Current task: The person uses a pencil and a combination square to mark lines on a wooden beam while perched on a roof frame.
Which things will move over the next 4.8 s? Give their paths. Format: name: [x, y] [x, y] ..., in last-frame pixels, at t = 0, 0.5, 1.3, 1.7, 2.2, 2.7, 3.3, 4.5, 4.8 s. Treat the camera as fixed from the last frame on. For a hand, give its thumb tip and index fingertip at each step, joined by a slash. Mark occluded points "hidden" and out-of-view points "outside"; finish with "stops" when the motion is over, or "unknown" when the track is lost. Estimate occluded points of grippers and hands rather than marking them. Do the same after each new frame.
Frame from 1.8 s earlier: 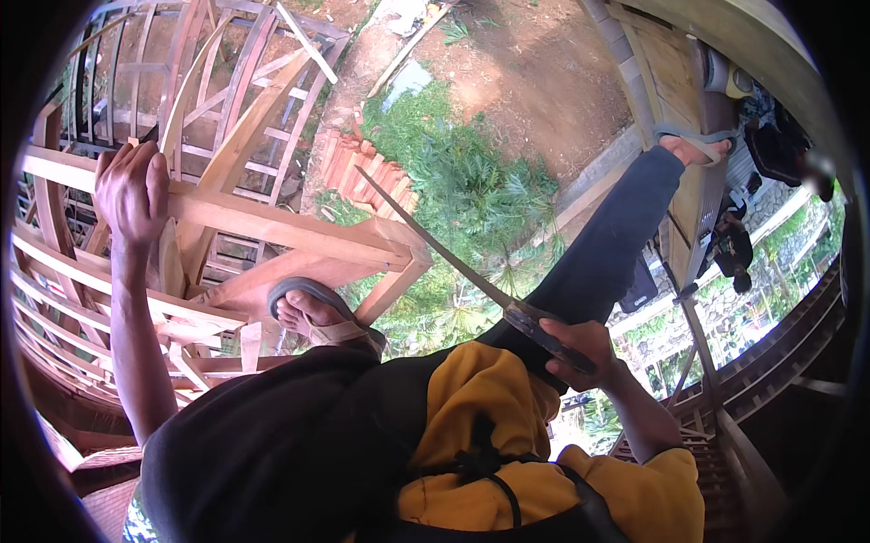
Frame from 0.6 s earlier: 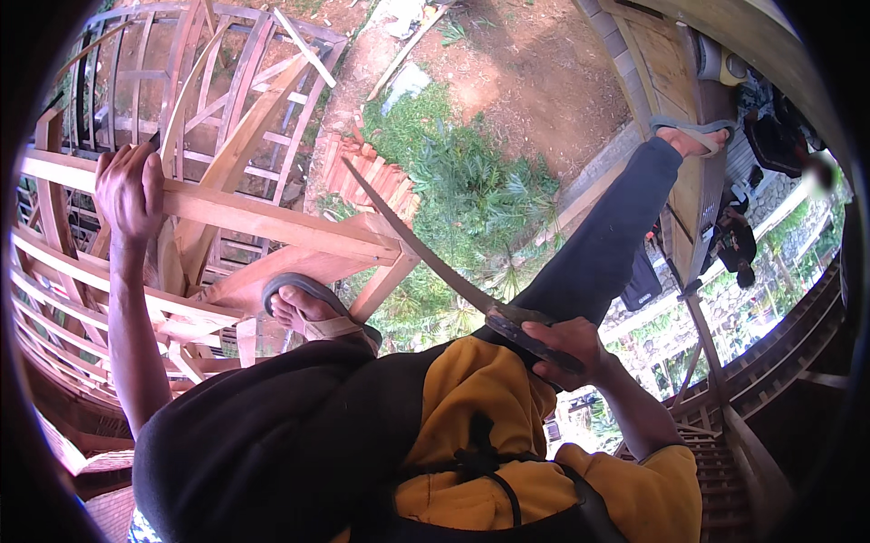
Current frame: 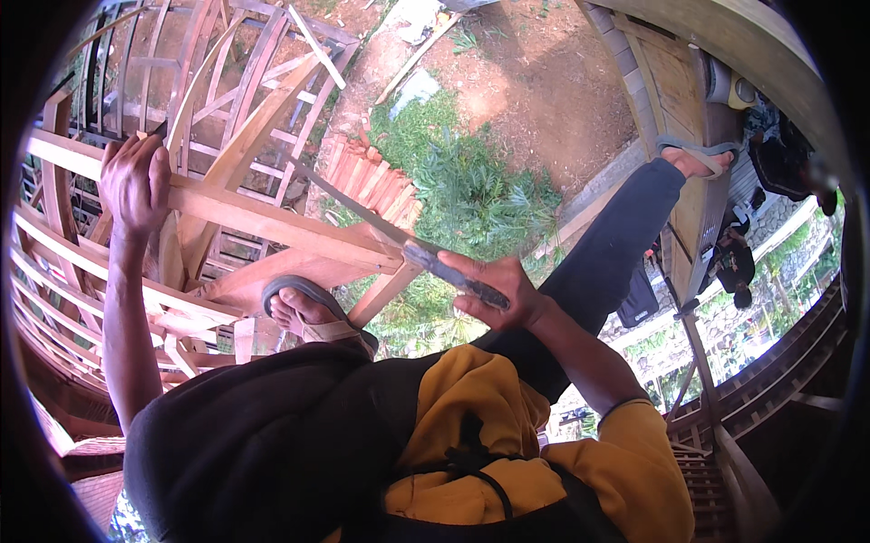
hand saw with dark handle: [391, 233] [400, 249] [397, 241] [395, 225] [220, 76] hidden [62, 363] [131, 403] [125, 399]
left hand: [156, 148]/[151, 156] [153, 158]/[149, 164] [156, 157]/[151, 166] [164, 153]/[154, 169] [166, 162]/[166, 160] [233, 388]/[246, 397] [248, 359]/[263, 376] [229, 366]/[260, 378] [226, 368]/[258, 382]
right hand: [462, 300]/[450, 252] [479, 330]/[467, 284] [475, 317]/[460, 267] [461, 279]/[449, 235] [334, 181]/[312, 80] [71, 388]/[50, 360] [95, 378]/[100, 392] [161, 390]/[158, 398] [155, 378]/[151, 390]

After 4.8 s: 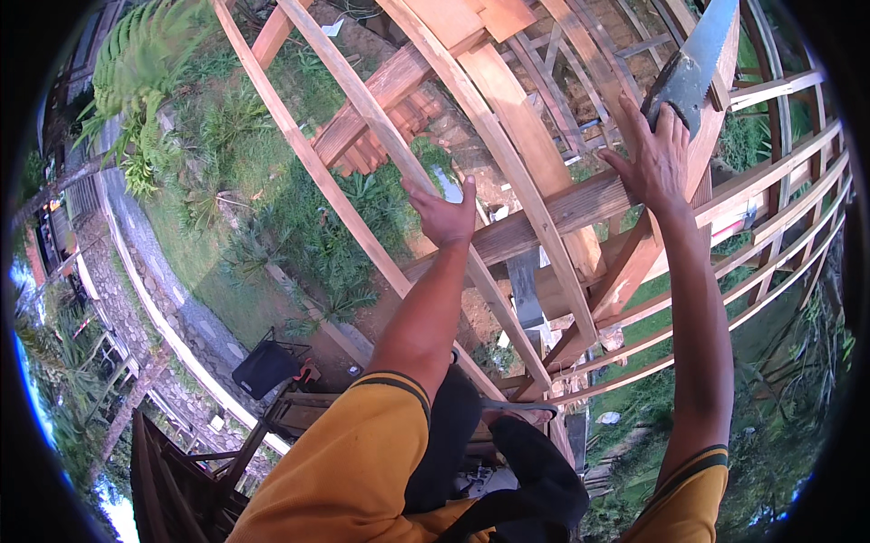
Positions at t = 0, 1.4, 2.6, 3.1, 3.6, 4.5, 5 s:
hand saw with dark handle: [697, 61] [683, 65] outside hidden hidden hidden hidden
left hand: [472, 179]/[400, 182] [333, 125]/[344, 135] [162, 33]/[184, 49] unknown
right hand: [615, 149]/[627, 96] [616, 151]/[621, 116] outside outside unknown

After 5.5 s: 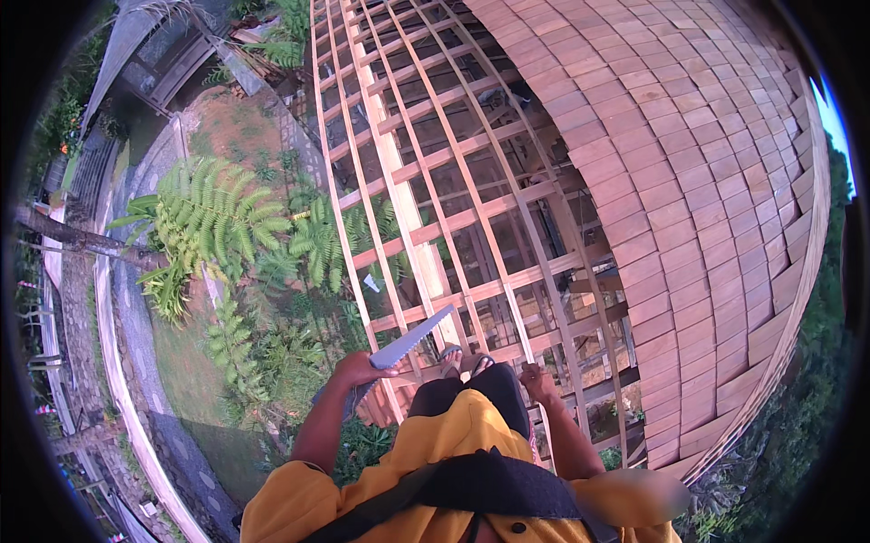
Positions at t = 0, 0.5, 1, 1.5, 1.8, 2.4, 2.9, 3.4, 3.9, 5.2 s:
hand saw with dark handle: [394, 352] [427, 331] [389, 255] [383, 127] [418, 111] [417, 71] [463, 40] [508, 99] [431, 51] [407, 11]
left hand: [394, 371]/[375, 370] [428, 328]/[401, 341] [410, 249]/[388, 256] [219, 39]/[217, 35] outside outside unknown
right hand: [520, 377]/[521, 368] [468, 280]/[469, 273] [421, 232]/[433, 233] [406, 126]/[414, 129] [426, 110]/[433, 117] [430, 75]/[434, 76] [471, 45]/[472, 58] [502, 99]/[494, 108] [429, 53]/[439, 58] [400, 11]/[403, 16]

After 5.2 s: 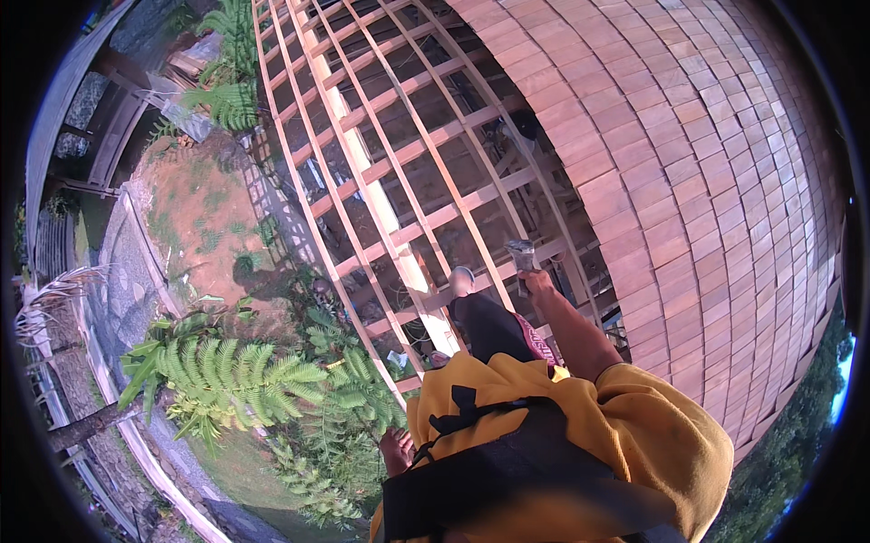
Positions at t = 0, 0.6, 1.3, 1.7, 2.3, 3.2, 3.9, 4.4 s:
hand saw with dark handle: [527, 269] [490, 188] [472, 158] [457, 128] [488, 150] hidden hidden hidden
left hand: [383, 423]/[388, 422] [346, 336]/[356, 340] [272, 188]/[283, 201] [298, 159]/[299, 158] [419, 116]/[413, 107] [471, 103]/[464, 105] stops
right hand: [517, 269]/[519, 273] [488, 205]/[487, 211] [468, 166]/[472, 175] [458, 135]/[457, 143] [486, 162]/[489, 168] [491, 146]/[490, 148] [489, 148]/[488, 152] [491, 147]/[498, 147]

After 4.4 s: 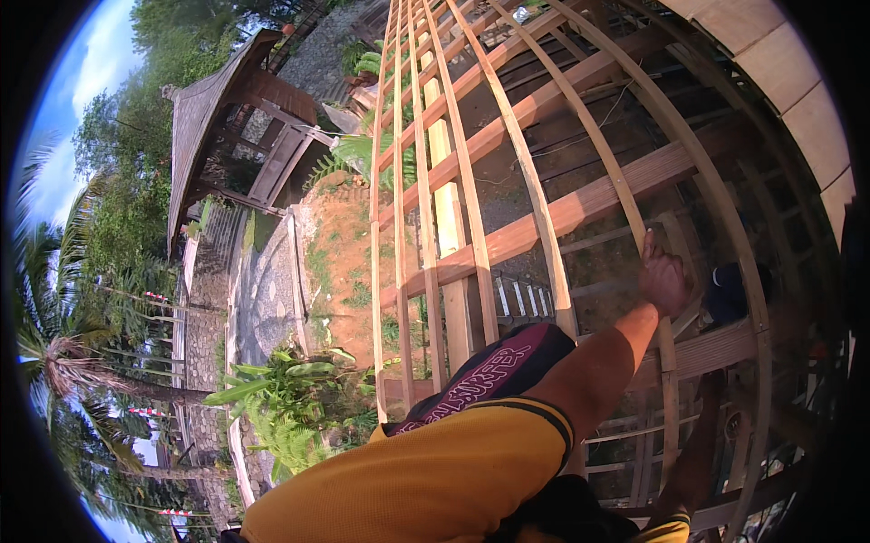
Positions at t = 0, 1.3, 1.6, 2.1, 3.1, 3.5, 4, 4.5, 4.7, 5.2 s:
left hand: [689, 279]/[677, 271] [680, 259]/[660, 256] [692, 268]/[673, 265] [684, 261]/[664, 257] stops
right hand: [702, 361]/[714, 363] [719, 390]/[720, 387] [751, 406]/[745, 404] [748, 395]/[741, 393] [744, 388]/[740, 386] [752, 407]/[747, 408] [754, 410]/[747, 409] [758, 411]/[752, 410] stops

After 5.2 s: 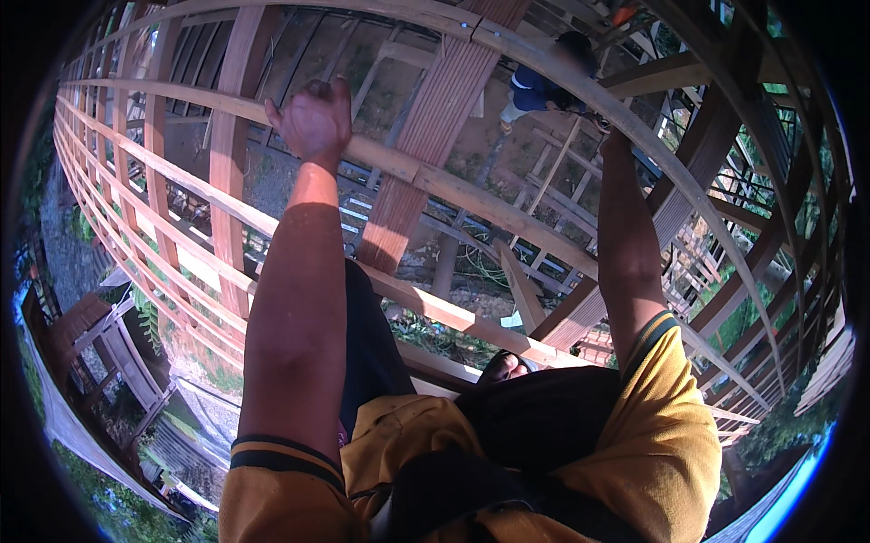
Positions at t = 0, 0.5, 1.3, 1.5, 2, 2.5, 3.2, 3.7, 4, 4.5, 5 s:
hand saw with grey and black handle: hidden hidden hidden hidden hidden hidden [602, 309] [525, 280] [544, 282] [584, 295] [716, 487]
left hand: [339, 79]/[331, 96] [336, 79]/[331, 96] [328, 83]/[318, 98] [348, 76]/[335, 92] [345, 79]/[338, 95] [360, 69]/[345, 84] [404, 311]/[529, 248] [517, 269]/[517, 255] [531, 266]/[534, 250] [597, 318]/[574, 241] unknown
right hand: [614, 105]/[609, 108] [605, 104]/[610, 105] [579, 106]/[590, 98] [598, 111]/[610, 103] [557, 142]/[566, 131] [556, 150]/[546, 144] [680, 420]/[701, 387] [587, 356]/[622, 335] [539, 361]/[568, 341] [580, 367]/[617, 347] [677, 536]/outside

